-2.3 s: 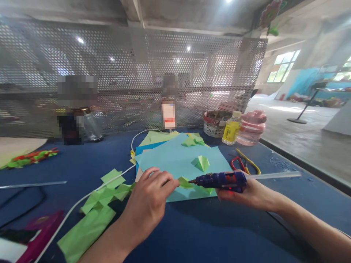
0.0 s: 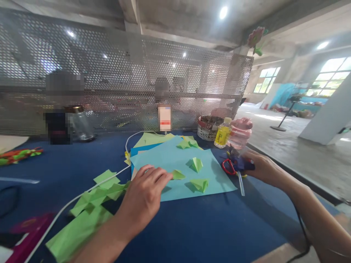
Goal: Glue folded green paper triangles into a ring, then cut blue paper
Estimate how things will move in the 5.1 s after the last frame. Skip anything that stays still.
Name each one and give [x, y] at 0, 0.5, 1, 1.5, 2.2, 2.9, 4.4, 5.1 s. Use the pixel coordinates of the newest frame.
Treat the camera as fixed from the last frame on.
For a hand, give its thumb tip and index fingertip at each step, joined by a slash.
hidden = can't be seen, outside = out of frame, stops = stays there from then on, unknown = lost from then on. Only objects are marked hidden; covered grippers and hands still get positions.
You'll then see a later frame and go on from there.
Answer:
dark blue hot glue gun: [228, 171] [237, 167] [243, 169] stops
chain of folded green paper triangles: [115, 191] [115, 193] [113, 194] [113, 194] [112, 195] [113, 195] [124, 198] [122, 198]
folded green paper triangle: [200, 185] [200, 185] [197, 183] [204, 185] [215, 195] [199, 178] [190, 188] [189, 188]
left hand: [161, 179]/[174, 179] [160, 182]/[174, 183] [161, 181]/[173, 184] [162, 181]/[174, 183] [161, 182]/[174, 183] [162, 182]/[173, 184] [174, 188]/[173, 196] [173, 186]/[173, 195]

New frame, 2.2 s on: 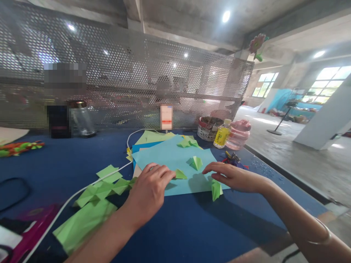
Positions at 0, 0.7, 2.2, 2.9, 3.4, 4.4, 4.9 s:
chain of folded green paper triangles: [120, 187] [120, 187] [131, 190] [129, 190] [129, 190] [130, 191] [132, 192]
folded green paper triangle: [216, 189] [201, 174] [193, 183] [192, 183] [190, 183] [192, 184] [194, 190]
left hand: [165, 177]/[177, 179] [166, 177]/[176, 180] [177, 183]/[176, 190] [175, 182]/[176, 189] [177, 181]/[176, 189] [179, 185]/[184, 178] [179, 187]/[180, 194]
right hand: [213, 179]/[203, 175] [203, 175]/[198, 168] [192, 185]/[190, 187] [192, 186]/[191, 189] [190, 189]/[191, 191] [191, 188]/[187, 190] [186, 194]/[185, 194]

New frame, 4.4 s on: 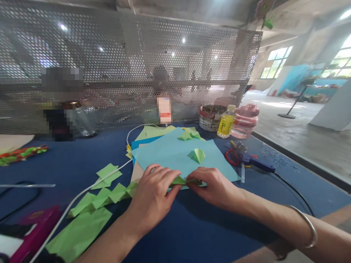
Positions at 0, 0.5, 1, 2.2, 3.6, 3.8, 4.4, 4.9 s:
chain of folded green paper triangles: [121, 192] [124, 192] [125, 193] [131, 181] stops
folded green paper triangle: [189, 181] [192, 188] [183, 186] [186, 176] hidden hidden hidden hidden
folded green paper triangle: [199, 155] [199, 155] [199, 155] [199, 155] [194, 186] [190, 188] [189, 170] [190, 173]
left hand: [178, 181]/[182, 174] [178, 184]/[179, 191] [175, 184]/[177, 195] [175, 175]/[179, 163] [196, 189]/[189, 175] [195, 188]/[190, 173] [186, 174]/[185, 173] [187, 178]/[185, 178]
right hand: [192, 184]/[187, 186] [186, 190]/[185, 191] [187, 186]/[184, 191] [210, 148]/[204, 149] [199, 173]/[193, 182] [197, 177]/[189, 184] [190, 174]/[191, 179] [191, 175]/[193, 183]

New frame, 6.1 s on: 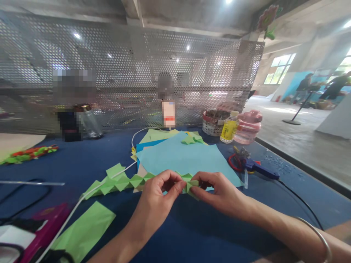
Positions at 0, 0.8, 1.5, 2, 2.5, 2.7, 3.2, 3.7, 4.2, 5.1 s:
dark blue hot glue gun: [252, 164] [252, 164] [252, 164] [252, 164] [250, 163] [249, 163] [238, 170] [225, 188] [223, 188] [230, 186]
chain of folded green paper triangles: [136, 181] [136, 181] [139, 182] [138, 182] [136, 183] [136, 184] [133, 184] [134, 186] [134, 188] [129, 186]
folded green paper triangle: [189, 186] [194, 195] [207, 165] [205, 170] stops
left hand: [187, 180]/[184, 187] [191, 196]/[184, 206] [186, 182]/[194, 180] [190, 180]/[192, 181] [186, 181]/[188, 186] [183, 181]/[186, 187] [182, 181]/[185, 186] [181, 183]/[187, 188] [182, 184]/[189, 189] [181, 177]/[186, 182]
right hand: [191, 188]/[192, 194] [195, 193]/[188, 184] [213, 163]/[207, 156] [214, 162]/[210, 158] unknown

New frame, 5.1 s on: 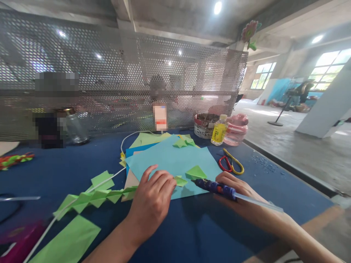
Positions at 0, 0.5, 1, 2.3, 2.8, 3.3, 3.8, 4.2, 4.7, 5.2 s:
dark blue hot glue gun: [218, 188] [241, 166] [243, 168] [271, 173] stops
chain of folded green paper triangles: [115, 196] [113, 197] [114, 197] [112, 198] [113, 198] [116, 198] [115, 198] [115, 198] [118, 199] [122, 200]
folded green paper triangle: [196, 172] [196, 172] [196, 172] [196, 172] [187, 181] [185, 186] [184, 187] [184, 187] [182, 189] [187, 188]
left hand: [171, 183]/[177, 187] [171, 183]/[175, 188] [171, 183]/[175, 188] [168, 184]/[172, 190] [171, 184]/[171, 192] [171, 186]/[172, 194] [170, 187]/[172, 194] [170, 188]/[172, 195] [169, 188]/[175, 193] [172, 190]/[183, 188]
right hand: [218, 194]/[218, 194] [249, 168]/[244, 165] [252, 170]/[241, 163] [195, 179]/[196, 169] [189, 180]/[190, 182] [188, 187]/[188, 190] [188, 189]/[186, 191] [188, 189]/[185, 192] [188, 189]/[186, 192] [183, 194]/[182, 192]

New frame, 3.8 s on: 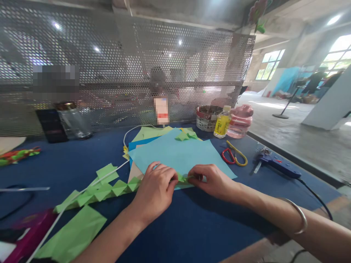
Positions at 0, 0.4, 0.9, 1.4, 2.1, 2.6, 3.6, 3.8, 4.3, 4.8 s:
chain of folded green paper triangles: [120, 188] [119, 188] [122, 189] [126, 190] [127, 188] [126, 187] [119, 184] [119, 184] [123, 185] [130, 184]
folded green paper triangle: [187, 178] [186, 179] [185, 180] [190, 179] [193, 183] [191, 183] [186, 175] [186, 175] [188, 177] [194, 178]
folded green paper triangle: hidden hidden hidden hidden hidden [181, 136] [179, 137] [180, 136] [199, 162] [209, 169]
left hand: [174, 178]/[175, 185] [173, 179]/[175, 185] [172, 179]/[179, 184] [175, 181]/[186, 178] [179, 184]/[179, 189] [179, 183]/[179, 190] [174, 177]/[182, 164] [176, 179]/[183, 167] [178, 178]/[187, 173] [182, 178]/[191, 175]
right hand: [191, 180]/[189, 182] [191, 180]/[188, 183] [191, 180]/[189, 183] [186, 184]/[185, 183] [188, 186]/[184, 186] [188, 187]/[189, 189] [183, 138]/[183, 134] [181, 137]/[181, 133] [206, 163]/[206, 165] [256, 158]/[258, 163]

